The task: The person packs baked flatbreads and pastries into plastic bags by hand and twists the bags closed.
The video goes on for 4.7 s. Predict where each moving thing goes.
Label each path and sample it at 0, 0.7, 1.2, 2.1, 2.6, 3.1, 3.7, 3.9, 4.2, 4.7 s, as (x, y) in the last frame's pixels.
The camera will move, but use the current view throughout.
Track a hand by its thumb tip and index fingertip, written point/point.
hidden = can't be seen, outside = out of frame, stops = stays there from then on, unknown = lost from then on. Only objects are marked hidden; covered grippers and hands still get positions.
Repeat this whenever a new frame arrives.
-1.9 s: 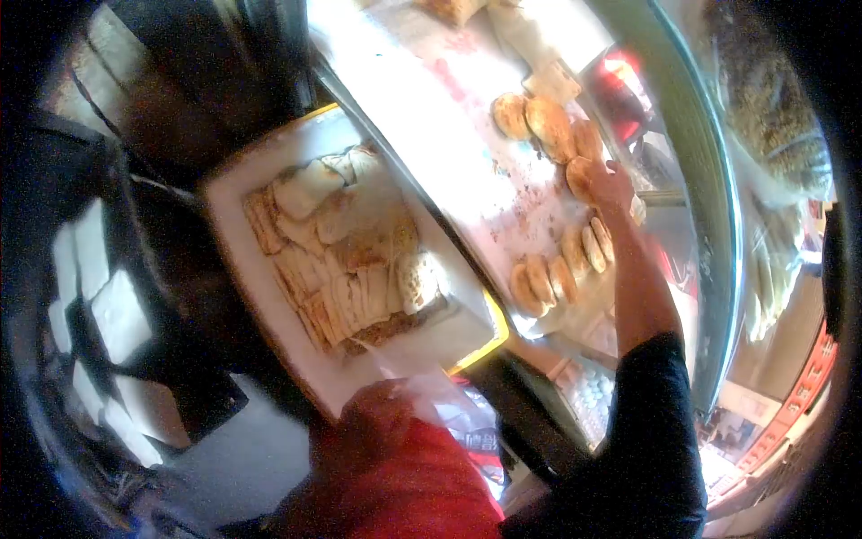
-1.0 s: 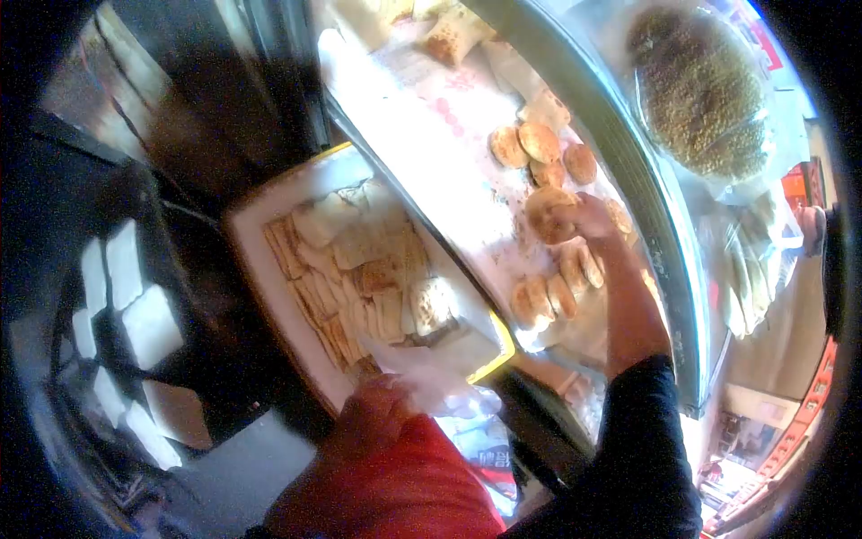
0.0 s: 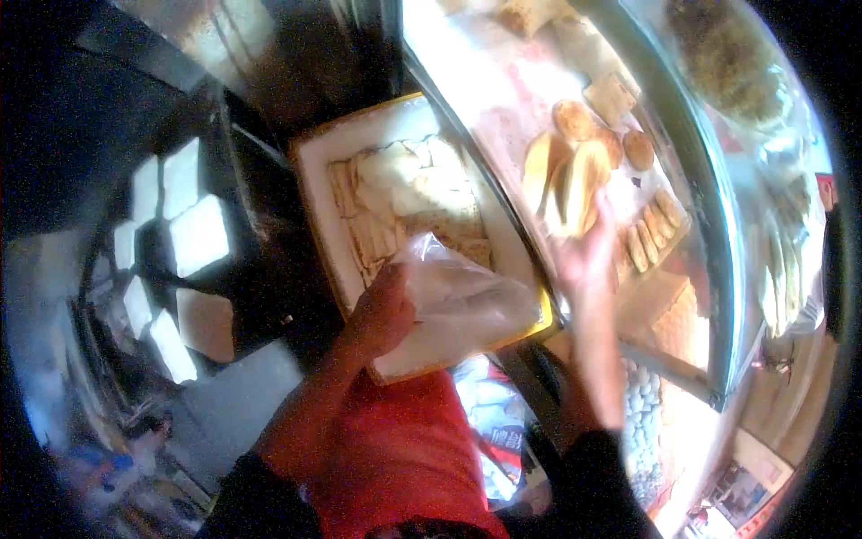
clear plastic bag: (465, 299) (459, 279) (423, 283) (444, 262) (439, 287) (455, 279) (441, 287) (449, 299) (463, 312) (519, 296)
round golden flatbread: (582, 186) (460, 268) hidden hidden hidden hidden hidden hidden hidden hidden
round golden flatbread: (541, 175) (443, 275) hidden hidden hidden hidden hidden hidden hidden hidden
round golden flatbread: (574, 121) (574, 121) (574, 121) (512, 148) hidden hidden hidden hidden hidden hidden
round golden flatbread: (607, 147) (607, 147) (605, 146) (532, 153) hidden hidden hidden hidden hidden hidden
round golden flatbread: (638, 150) (638, 150) (638, 150) (638, 150) (638, 150) (638, 144) (589, 150) (495, 252) (448, 309) hidden
left hand: (405, 299)/(410, 262) (433, 276)/(436, 255) (407, 276)/(408, 256) (392, 289)/(384, 240) (397, 307)/(393, 257) (421, 306)/(422, 270) (415, 321)/(415, 284) (417, 332)/(411, 278) (435, 346)/(437, 287) (513, 296)/(532, 245)
right hand: (593, 190)/(571, 170) (465, 271)/(480, 251) (604, 150)/(615, 145) (534, 156)/(537, 155) (480, 259)/(479, 247) (627, 154)/(636, 155) (590, 156)/(583, 154) (497, 264)/(505, 245) (424, 331)/(432, 299) (533, 331)/(532, 312)

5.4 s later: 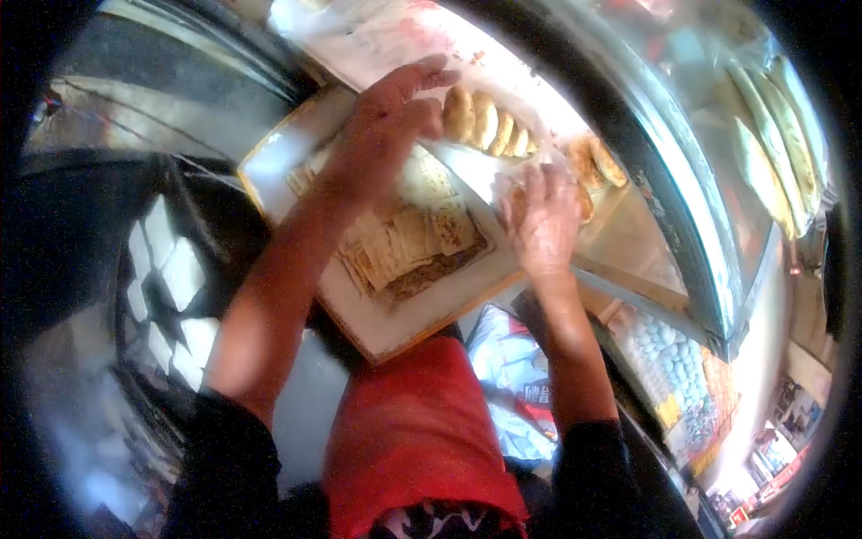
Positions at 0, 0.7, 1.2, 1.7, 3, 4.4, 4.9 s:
clear plastic bag: (482, 128) (470, 124) (475, 123) (494, 132) (482, 146) (468, 160) hidden
left hand: (432, 111)/(445, 70) (432, 124)/(442, 88) (426, 114)/(440, 84) (438, 120)/(453, 89) (407, 156)/(411, 116) (375, 209)/(386, 208) unknown
right hand: (513, 202)/(529, 170) (500, 178)/(527, 128) (484, 172)/(497, 120) (432, 178)/(444, 118) (516, 230)/(542, 214) (499, 203)/(492, 198) unknown

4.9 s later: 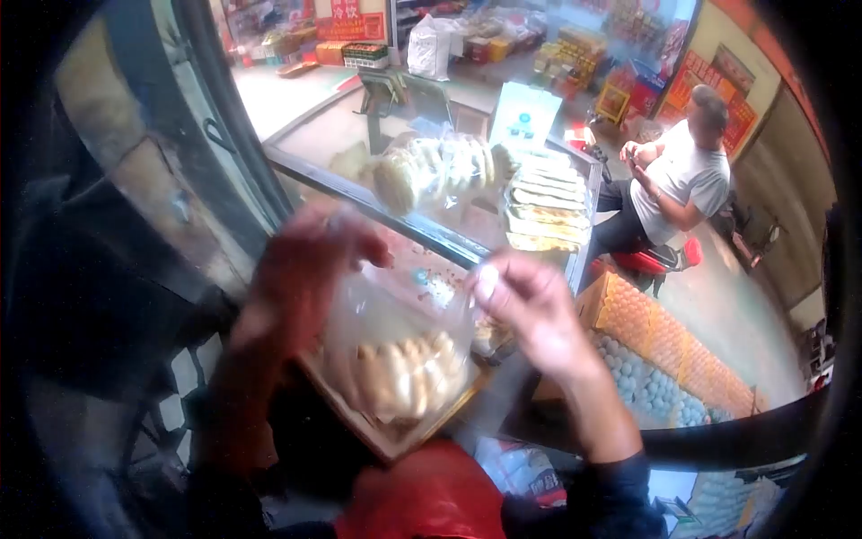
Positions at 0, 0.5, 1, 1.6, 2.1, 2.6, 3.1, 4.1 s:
clear plastic bag: (401, 350) (466, 237) (479, 225) (489, 230) (477, 236) (478, 223) (466, 220) (481, 224)
left hand: (338, 235)/(353, 224) (500, 192)/(500, 171) (498, 166)/(516, 163) (517, 163)/(517, 170) (503, 191)/(521, 161) (493, 164)/(498, 166) (488, 181)/(495, 179) (488, 179)/(483, 171)
right hand: (478, 285)/(474, 289) (504, 165)/(503, 158) (513, 170)/(506, 177) (530, 189)/(525, 189) (485, 182)/(477, 174) (521, 163)/(515, 165) (544, 176)/(538, 176) (500, 164)/(499, 171)

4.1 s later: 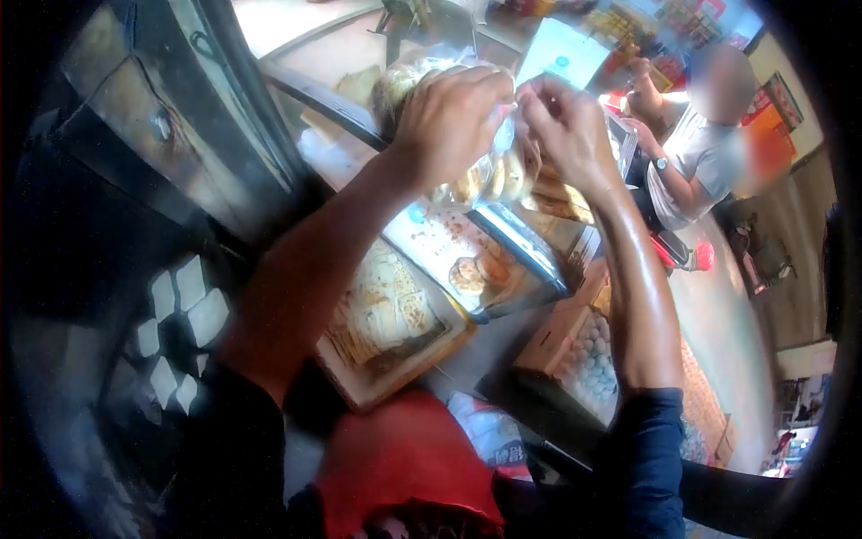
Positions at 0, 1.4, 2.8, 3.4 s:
clear plastic bag: (488, 164) (473, 173) (491, 140) (481, 136)
left hand: (507, 110)/(501, 100) (480, 119)/(486, 113) (470, 170)/(457, 125) (484, 181)/(447, 110)
right hand: (525, 95)/(522, 106) (513, 123)/(517, 132) (547, 199)/(579, 136) (549, 199)/(573, 138)

